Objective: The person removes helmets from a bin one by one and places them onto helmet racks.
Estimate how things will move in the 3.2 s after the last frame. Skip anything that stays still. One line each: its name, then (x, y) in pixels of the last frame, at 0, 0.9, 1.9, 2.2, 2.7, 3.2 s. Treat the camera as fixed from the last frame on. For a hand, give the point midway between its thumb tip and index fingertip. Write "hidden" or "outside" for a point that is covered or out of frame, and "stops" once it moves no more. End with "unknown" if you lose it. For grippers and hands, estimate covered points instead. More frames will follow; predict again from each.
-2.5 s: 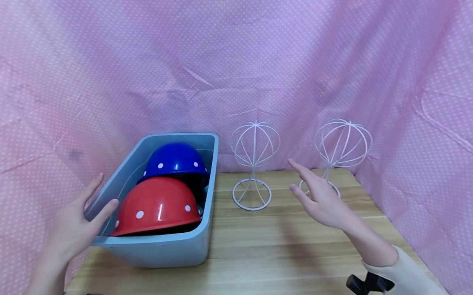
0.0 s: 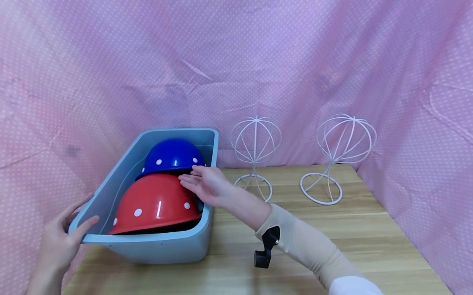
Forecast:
blue helmet: (173, 157) (172, 155) (163, 134) (158, 134) (153, 119) (197, 86)
left hand: (89, 206) (88, 206) (72, 209) (70, 211) (79, 210) (78, 214)
right hand: (188, 168) (185, 159) (184, 149) (186, 147) (195, 139) (233, 119)

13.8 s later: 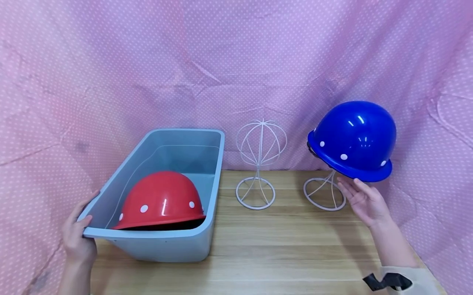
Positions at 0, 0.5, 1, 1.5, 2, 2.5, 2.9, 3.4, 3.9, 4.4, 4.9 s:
right hand: (354, 179) (318, 188) (279, 194) (252, 188) (218, 192) (183, 209) (169, 224) (173, 196) (189, 174) (186, 177) (176, 181)

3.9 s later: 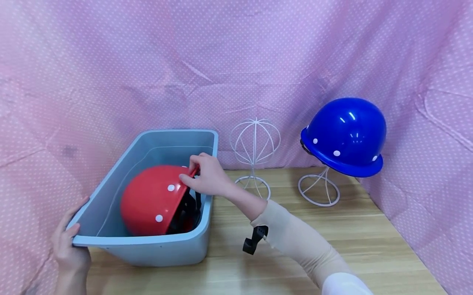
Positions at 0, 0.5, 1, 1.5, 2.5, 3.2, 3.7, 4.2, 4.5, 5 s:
red helmet: (158, 201) (160, 202) (153, 203) (158, 179) (202, 106) (239, 95) (260, 96) (262, 102) (261, 106) (259, 111)
right hand: (183, 176) (180, 179) (169, 183) (182, 168) (225, 139) (246, 124) (254, 122) (256, 125) (258, 128) (258, 131)

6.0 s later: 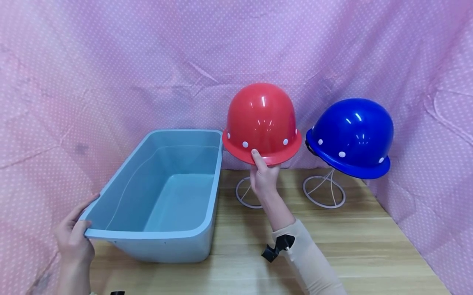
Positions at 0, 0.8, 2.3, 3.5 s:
red helmet: (262, 125) (261, 133) (258, 136) hidden
right hand: (262, 143) (261, 150) (262, 163) unknown

